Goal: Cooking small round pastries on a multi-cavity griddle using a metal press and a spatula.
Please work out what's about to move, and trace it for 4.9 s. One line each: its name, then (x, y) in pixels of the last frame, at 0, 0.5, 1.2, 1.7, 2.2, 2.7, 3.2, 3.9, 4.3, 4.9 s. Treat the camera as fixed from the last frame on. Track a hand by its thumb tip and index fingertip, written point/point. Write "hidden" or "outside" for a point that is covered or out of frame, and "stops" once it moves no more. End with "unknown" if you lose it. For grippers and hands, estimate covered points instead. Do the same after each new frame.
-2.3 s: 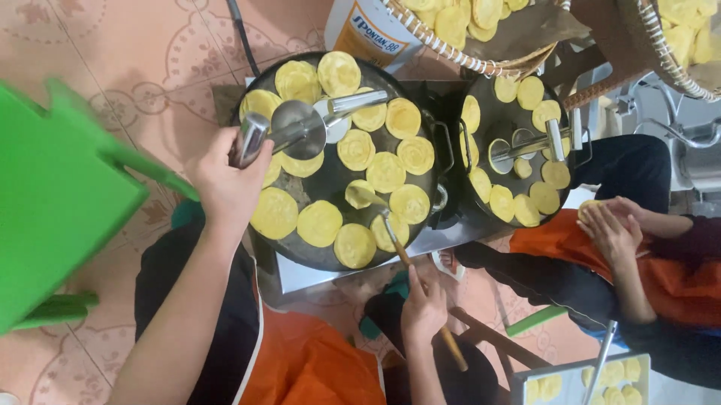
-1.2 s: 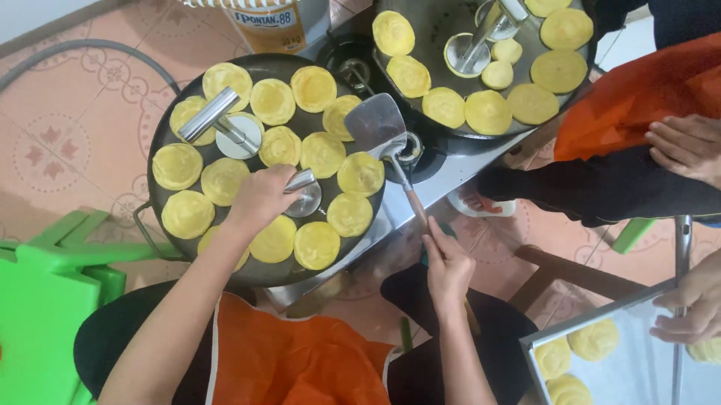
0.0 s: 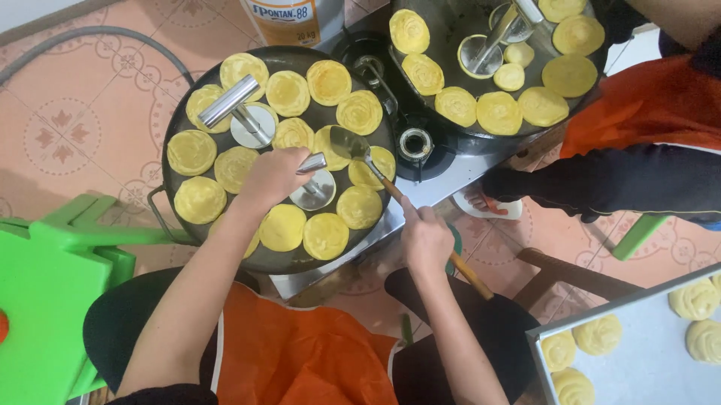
metal press with T-handle: (312, 178) (311, 180) (288, 181) stops
metal press with T-handle: (242, 114) (242, 114) (242, 114) (242, 114) (242, 114) (242, 114) (242, 114) (242, 114) (252, 100) (162, 135)
metal spatula with wooden handle: (394, 191) (394, 186) (408, 172) (387, 166) (375, 140) (356, 143) (367, 143) (415, 19) (350, 174) (351, 107)
round yellow pastry: (359, 113) (359, 113) (359, 113) (359, 113) (330, 87) (339, 84) hidden hidden hidden hidden
round yellow pastry: (331, 147) (331, 147) (331, 147) (331, 147) (331, 147) (331, 147) (329, 143) outside hidden hidden
round yellow pastry: (287, 93) (287, 93) (287, 93) (287, 93) (287, 93) (287, 93) (287, 93) (287, 93) (287, 93) (290, 59)
left hand: (313, 175)/(298, 170) (319, 181)/(303, 166) (191, 141)/(192, 139) (185, 142)/(187, 139) (188, 141)/(191, 140) (172, 144)/(178, 141) (161, 146)/(166, 142) (164, 146)/(170, 145) (240, 119)/(219, 101) (134, 148)/(104, 144)
right hand: (411, 215)/(405, 200) (412, 216)/(408, 199) (425, 198)/(428, 192) (400, 177)/(405, 177) (390, 150)/(402, 158) (368, 165)/(371, 151) (398, 161)/(396, 155) (450, 72)/(447, 63) (346, 182)/(348, 176) (367, 140)/(365, 135)

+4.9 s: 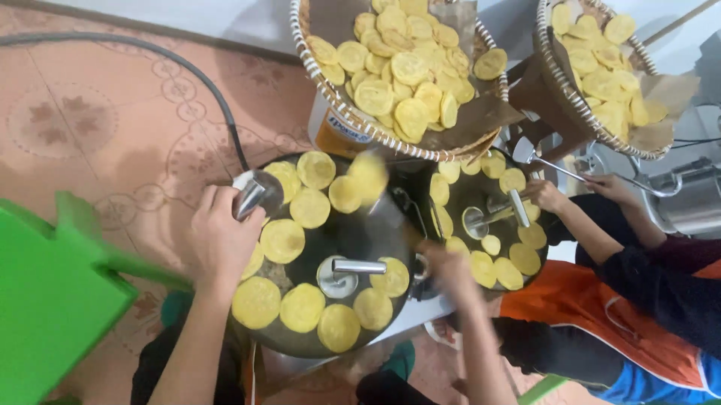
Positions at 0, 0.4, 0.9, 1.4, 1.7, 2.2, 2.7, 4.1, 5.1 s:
metal press with T-handle: (257, 196) (258, 202) (240, 201) (219, 196) (224, 196) (228, 197) (213, 191) (211, 192) (174, 183)
metal spatula with wooden handle: (417, 236) (381, 246) (425, 233) (431, 204) (376, 228) (449, 164) (362, 237) (365, 202) (346, 223)
round yellow pastry: (346, 195) (338, 195) (440, 39) hidden hidden hidden hidden hidden hidden
round yellow pastry: (310, 208) (310, 208) (310, 208) (374, 132) hidden hidden hidden hidden hidden
round yellow pastry: (315, 170) (315, 170) (315, 170) (315, 170) (315, 170) (431, 37) hidden hidden hidden
round yellow pastry: (282, 241) (282, 241) (282, 241) (282, 241) (282, 241) (282, 241) (289, 208) (265, 178) hidden
left hand: (256, 208)/(239, 199) (254, 208)/(239, 201) (237, 204)/(222, 205) (221, 206)/(203, 202) (221, 206)/(205, 204) (223, 204)/(210, 204) (212, 203)/(192, 199) (206, 200)/(189, 196) (166, 197)/(145, 200)
right hand: (424, 266)/(418, 259) (387, 256)/(385, 251) (457, 250)/(439, 229) (438, 221)/(435, 209) (390, 243)/(387, 237) (470, 200)/(457, 192) (387, 246)/(379, 235) (381, 228)/(376, 217) (375, 223)/(369, 216)

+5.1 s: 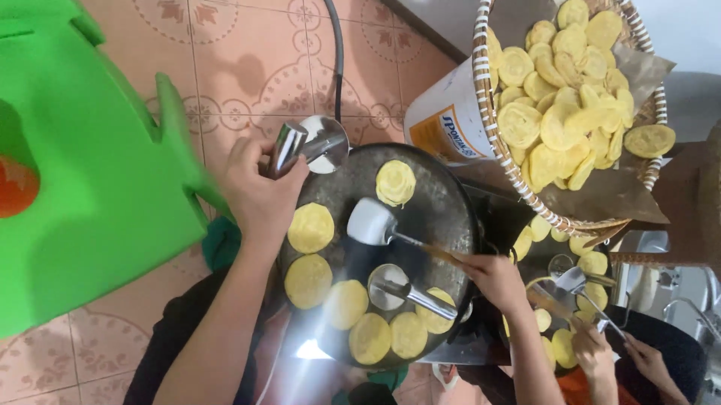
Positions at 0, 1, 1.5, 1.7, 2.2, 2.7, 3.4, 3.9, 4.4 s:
metal press with T-handle: (308, 146) (326, 159) (325, 152) (317, 158) (294, 164) (275, 153) (285, 159) (294, 167) (293, 164)
metal spatula with wooden handle: (430, 249) (442, 223) (483, 257) (432, 372) (356, 337) (375, 312) (369, 371) (366, 360) (341, 359)
round yellow pastry: (308, 281) (308, 281) (308, 281) (308, 281) (313, 237) (331, 214) (323, 209) stops
round yellow pastry: (345, 304) (345, 304) (345, 304) (345, 304) (345, 304) (345, 304) (345, 304) (349, 270) (307, 273)
left hand: (300, 163)/(281, 158) (318, 170)/(308, 163) (317, 167)/(305, 163) (312, 170)/(298, 177) (289, 171)/(271, 174) (271, 167)/(252, 171) (281, 166)/(262, 172) (285, 172)/(265, 182) (285, 168)/(263, 178)
right hand: (463, 265)/(458, 254) (456, 248)/(452, 236) (510, 306)/(510, 287) (619, 342)/(609, 342) (393, 382)/(359, 332) (383, 370)/(383, 346) outside/(390, 391) (375, 400)/(373, 387) outside/(343, 360)

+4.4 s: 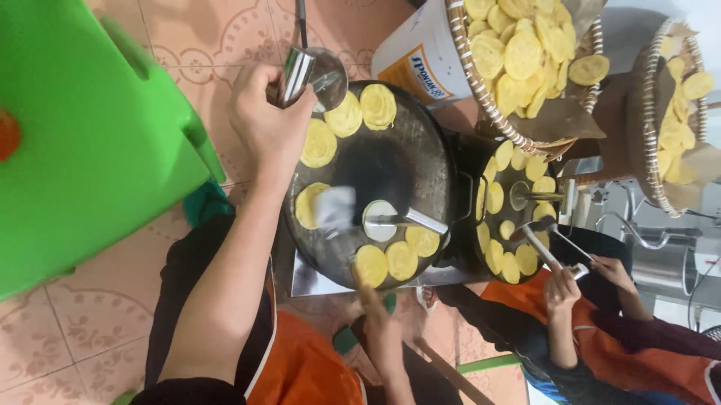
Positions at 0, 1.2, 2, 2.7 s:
metal press with T-handle: (311, 79) (308, 76) (324, 98) (360, 114)
metal spatula with wooden handle: (357, 276) (419, 313) (378, 304) (452, 328)
round yellow pastry: (313, 206) (315, 191) stops
round yellow pastry: (371, 266) (371, 266) (341, 235) (337, 243)
left hand: (302, 86)/(285, 94) (297, 86)/(285, 91) (312, 104)/(302, 111) (351, 119)/(339, 121)
right hand: (389, 311)/(360, 276) (445, 356)/(421, 337) (393, 340)/(388, 327) (460, 364)/(450, 348)

